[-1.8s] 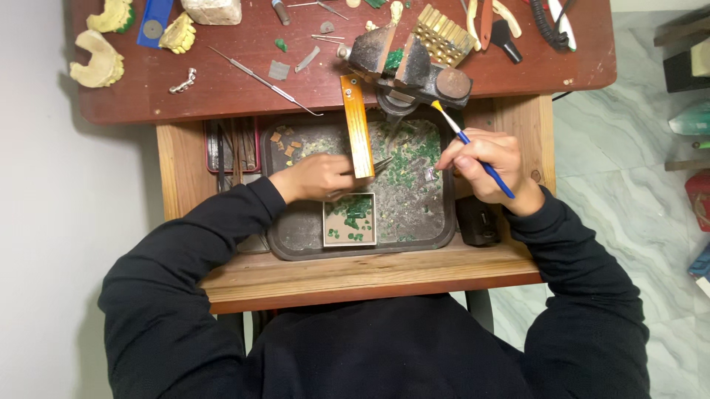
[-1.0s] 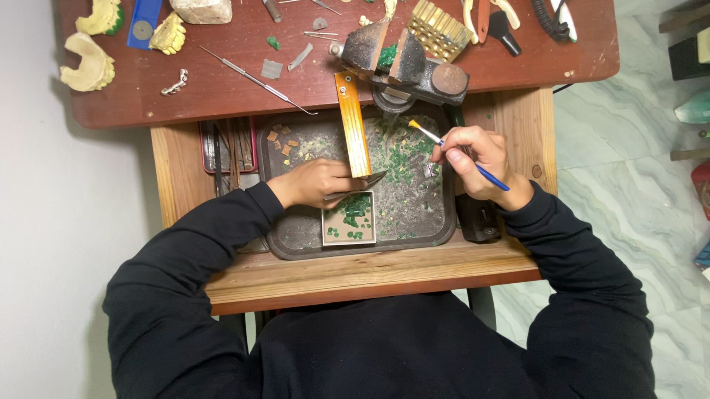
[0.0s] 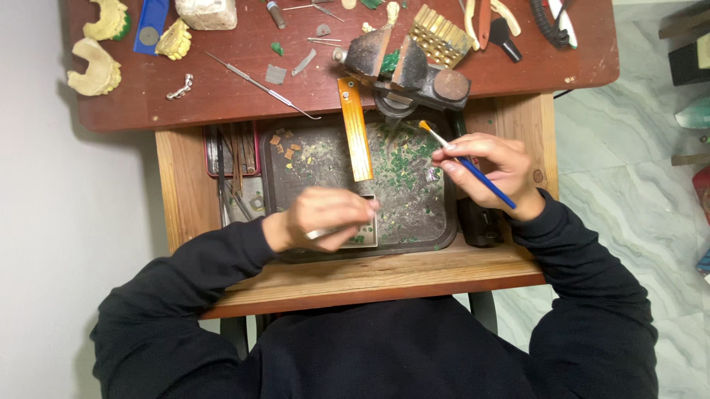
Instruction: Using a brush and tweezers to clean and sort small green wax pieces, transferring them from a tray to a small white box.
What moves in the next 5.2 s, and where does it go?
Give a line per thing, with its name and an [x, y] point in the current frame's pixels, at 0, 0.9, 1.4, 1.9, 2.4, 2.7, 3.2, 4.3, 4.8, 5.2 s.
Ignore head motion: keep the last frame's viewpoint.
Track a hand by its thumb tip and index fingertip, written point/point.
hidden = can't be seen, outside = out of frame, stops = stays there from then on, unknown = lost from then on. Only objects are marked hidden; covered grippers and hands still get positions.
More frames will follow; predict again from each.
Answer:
blue-handled brush: [467, 164] [422, 151] [426, 148] [424, 151] [442, 139] [433, 138] [434, 137] [424, 166] [447, 163] [443, 165]
metal tweezers: [338, 225] [304, 151] [302, 146] [302, 145] [336, 181] [338, 184] [338, 184] [309, 154] [322, 212] [316, 193]
left hand: [359, 219]/[371, 217] [314, 150]/[308, 145] [311, 145]/[307, 142] [312, 145]/[307, 142] [335, 193]/[335, 197] [338, 209]/[337, 206] [336, 210]/[337, 205] [318, 156]/[312, 153] [331, 213]/[330, 212] [322, 200]/[324, 196]
right hand: [445, 159]/[443, 150] [396, 149]/[403, 149] [396, 147]/[403, 149] [395, 148]/[400, 149] [407, 137]/[417, 139] [402, 138]/[412, 138] [402, 140]/[409, 138] [398, 158]/[403, 162] [413, 152]/[422, 157] [409, 155]/[419, 160]

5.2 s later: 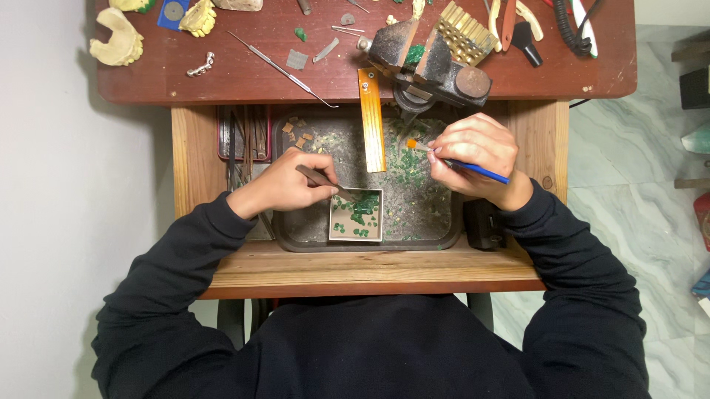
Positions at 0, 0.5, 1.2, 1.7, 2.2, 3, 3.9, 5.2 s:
blue-handled brush: [458, 163] [463, 167] [489, 157] [497, 156] [516, 152] [498, 157] [490, 151] [461, 173]
metal tweezers: [327, 184] [327, 164] [327, 131] [342, 81] [342, 207] [361, 195] [380, 184] [366, 242]
small white box of green wax pieces: [356, 215] [357, 215] [361, 166] [373, 130] stops
left hand: [332, 191]/[334, 187] [342, 193]/[335, 187] [315, 137]/[310, 134] [339, 89]/[325, 91] [296, 217]/[341, 222] [367, 205]/[374, 197] [400, 178]/[400, 174] [380, 244]/[379, 243]
right hand: [426, 150]/[435, 156] [427, 158]/[436, 162] [451, 145]/[459, 149] [461, 144]/[472, 147] [477, 136]/[486, 143] [461, 145]/[471, 153] [458, 142]/[467, 149] [429, 175]/[437, 177]

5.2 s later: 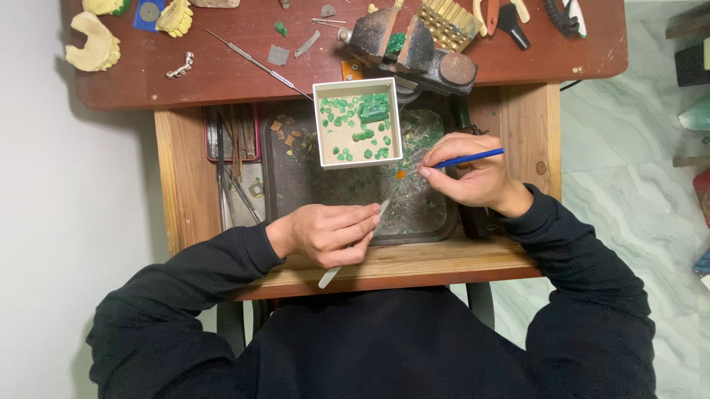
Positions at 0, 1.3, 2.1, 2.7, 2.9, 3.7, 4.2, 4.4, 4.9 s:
blue-handled brush: [450, 163] [435, 150] [438, 150] [483, 169] [483, 153] [465, 143] [470, 145] [493, 152] [483, 210]
metal tweezers: [357, 238] [348, 219] [352, 229] [358, 252] [352, 234] [347, 172] [345, 182] [347, 222] [312, 182]
tiny green wax piece: hidden hidden hidden hidden hidden hidden hidden [412, 231] [400, 181]
left hand: [372, 239]/[371, 238] [357, 213]/[358, 213] [368, 225]/[366, 224] [376, 248]/[377, 247] [368, 226]/[367, 226] [365, 175]/[348, 163] [375, 191]/[360, 181] [373, 226]/[360, 216] [347, 182]/[325, 179]
right hand: [418, 166]/[427, 168] [420, 160]/[420, 158] [422, 159]/[423, 157] [441, 174]/[450, 172] [445, 155]/[455, 157] [433, 146]/[443, 150] [436, 146]/[446, 151] [451, 147]/[462, 153] [444, 192]/[450, 201]

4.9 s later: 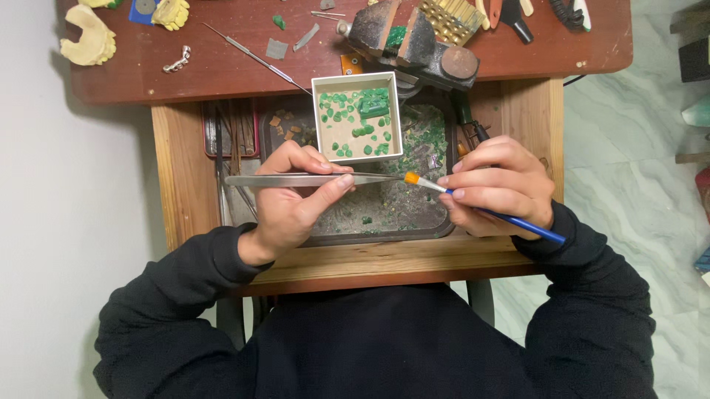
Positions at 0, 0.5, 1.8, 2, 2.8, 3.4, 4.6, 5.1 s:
blue-handled brush: [485, 208] [478, 216] [517, 152] [495, 159] [497, 164] [486, 216] [471, 224] [458, 226]
metal tweezers: [312, 180] [319, 183] [343, 236] [358, 257] [362, 258] [328, 202] [319, 192] [318, 191]
tiny green wax piece: [401, 178] [405, 175] [420, 188] [418, 204] [421, 206] [411, 188] [402, 176] [399, 175]
left hand: [347, 179]/[325, 176] [357, 181]/[334, 179] [362, 233]/[353, 238] [368, 263]/[366, 265] [369, 269]/[369, 265] [364, 201]/[343, 198] [359, 185]/[338, 185] [356, 185]/[335, 185]
right hand: [445, 189]/[451, 199] [444, 196]/[448, 202] [468, 155]/[482, 157] [454, 170]/[467, 167] [448, 178]/[462, 176] [446, 197]/[454, 207] [433, 208]/[438, 211] [428, 206]/[432, 213]

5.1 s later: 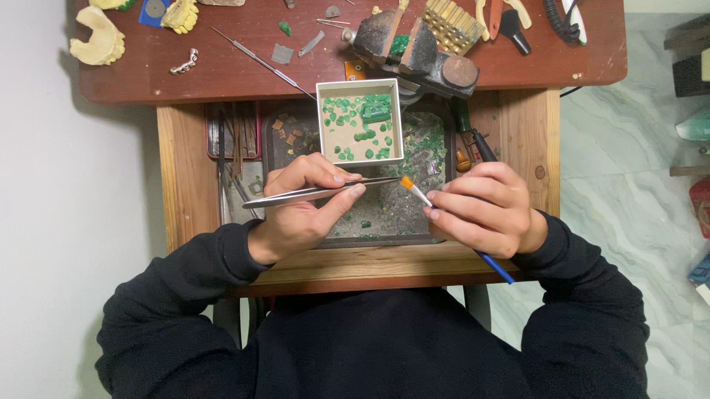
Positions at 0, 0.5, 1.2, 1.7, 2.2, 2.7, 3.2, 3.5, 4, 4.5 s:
blue-handled brush: [457, 229] [457, 228] [464, 225] [471, 223] [495, 189] [475, 154] [492, 83] [513, 79] [493, 116] [469, 136]
metal tweezers: [321, 192] [319, 189] [318, 187] [317, 185] [355, 248] [329, 254] [279, 126] [278, 127] [202, 111] [233, 87]
small white box of green wax pieces: [359, 122] [359, 122] [359, 122] [359, 122] [359, 122] [359, 122] [360, 122] [354, 117] [281, 99] [308, 80]
left hand: [359, 187]/[338, 186] [358, 186]/[337, 185] [358, 183]/[336, 183] [356, 179]/[333, 179] [376, 233]/[367, 235] [361, 244]/[354, 232] [320, 121]/[282, 142] [325, 120]/[294, 143] [254, 97]/[228, 119] [280, 81]/[250, 105]
right hand: [429, 209]/[433, 216] [429, 214]/[433, 217] [432, 206]/[432, 215] [436, 204]/[440, 209] [453, 168]/[460, 172] [450, 142]/[445, 146] [482, 86]/[504, 96] [474, 101]/[507, 113] [466, 124]/[500, 142] [454, 127]/[473, 155]

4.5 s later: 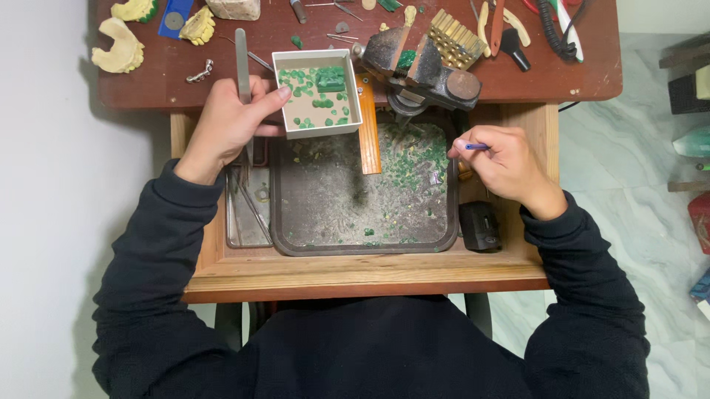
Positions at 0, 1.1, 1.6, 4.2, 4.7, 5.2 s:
blue-handled brush: [470, 147] [490, 140] [467, 155] [469, 151] stops
metal tweezers: [245, 98] [347, 207] [278, 105] hidden [366, 183] [370, 199]
left hand: [291, 93]/[261, 115] [352, 212]/[353, 215] [307, 136]/[274, 101] [299, 21]/[330, 25] [376, 190]/[373, 183] [378, 200]/[387, 194]
right hand: [456, 138]/[474, 166] [480, 127]/[460, 141] [453, 143]/[440, 157] [454, 144]/[444, 154] [452, 139]/[445, 149] [450, 140]/[444, 150]

